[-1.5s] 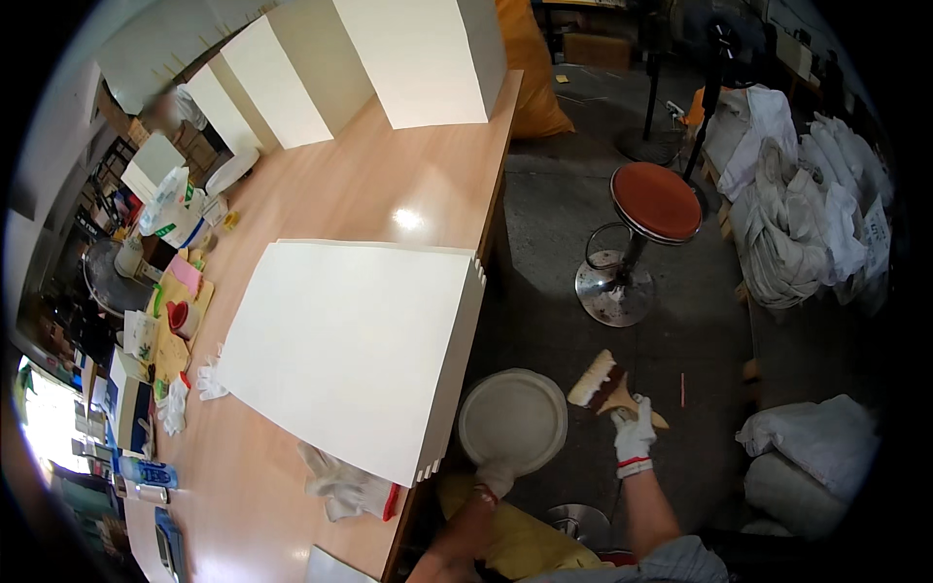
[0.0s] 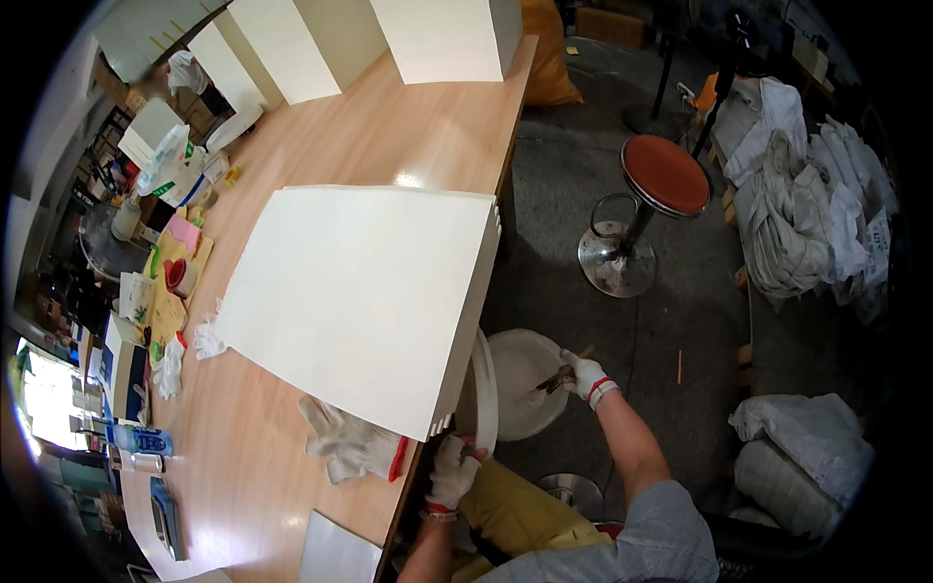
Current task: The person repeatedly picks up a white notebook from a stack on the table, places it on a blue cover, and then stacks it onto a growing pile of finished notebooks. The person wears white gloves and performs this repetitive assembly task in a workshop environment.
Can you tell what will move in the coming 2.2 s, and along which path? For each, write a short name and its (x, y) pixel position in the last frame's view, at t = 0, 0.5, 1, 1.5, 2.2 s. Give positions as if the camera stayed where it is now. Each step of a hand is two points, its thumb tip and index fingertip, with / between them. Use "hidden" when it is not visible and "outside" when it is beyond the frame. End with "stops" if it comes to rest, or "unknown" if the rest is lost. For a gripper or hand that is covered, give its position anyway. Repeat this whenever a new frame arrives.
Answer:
wide wooden-handled glue brush: (563, 377) (608, 402) (578, 349) (525, 305) (487, 372)
round white bucket lid: (478, 394) (499, 380) (517, 383) (618, 395) (618, 395)
left hand: (477, 454)/(472, 442) (510, 437)/(506, 426) (537, 450)/(538, 427) (344, 420)/(329, 384) (369, 341)/(360, 300)
right hand: (563, 351)/(562, 364) (630, 369)/(624, 378) (617, 353)/(608, 344) (544, 327)/(546, 316) (522, 406)/(516, 400)

